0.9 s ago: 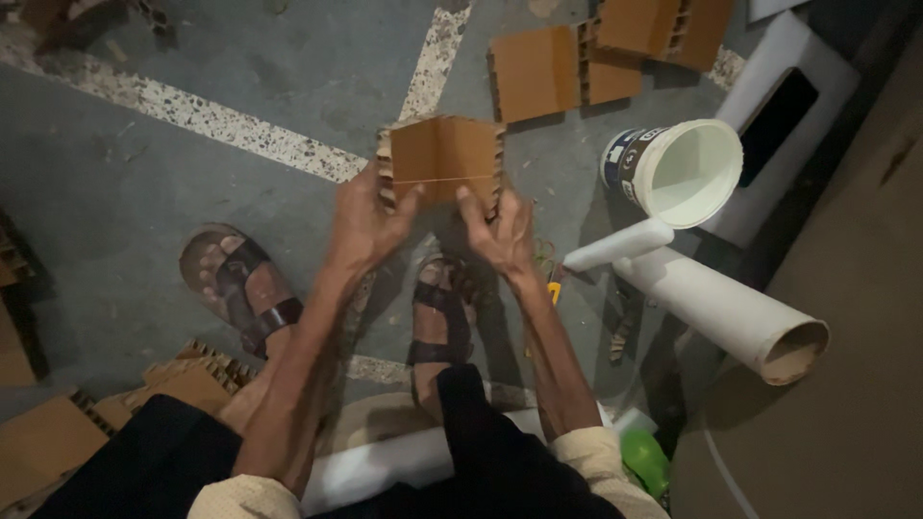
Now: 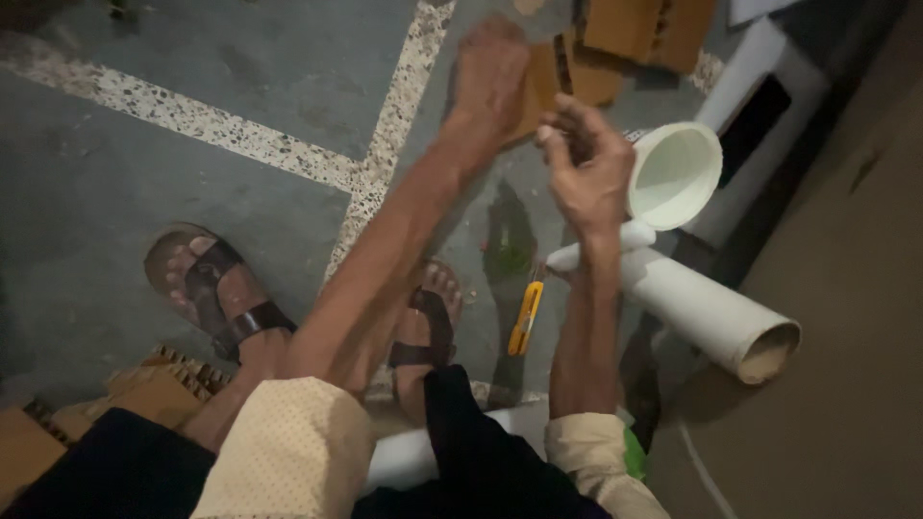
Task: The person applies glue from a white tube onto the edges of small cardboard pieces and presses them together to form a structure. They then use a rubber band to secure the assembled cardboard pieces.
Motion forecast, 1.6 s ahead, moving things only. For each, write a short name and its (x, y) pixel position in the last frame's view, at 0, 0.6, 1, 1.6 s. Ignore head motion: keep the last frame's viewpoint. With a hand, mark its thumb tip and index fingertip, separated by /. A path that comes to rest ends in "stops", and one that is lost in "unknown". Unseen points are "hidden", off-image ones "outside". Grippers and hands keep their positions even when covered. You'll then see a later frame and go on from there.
notched honeycomb cardboard piece: (555, 81) (472, 116) (466, 141) (459, 147)
left hand: (513, 76)/(513, 32) (408, 143)/(418, 102) (411, 151)/(413, 123) (473, 183)/(421, 99)
right hand: (547, 133)/(559, 97) (520, 122)/(507, 97) (465, 178)/(483, 168) (515, 230)/(521, 219)

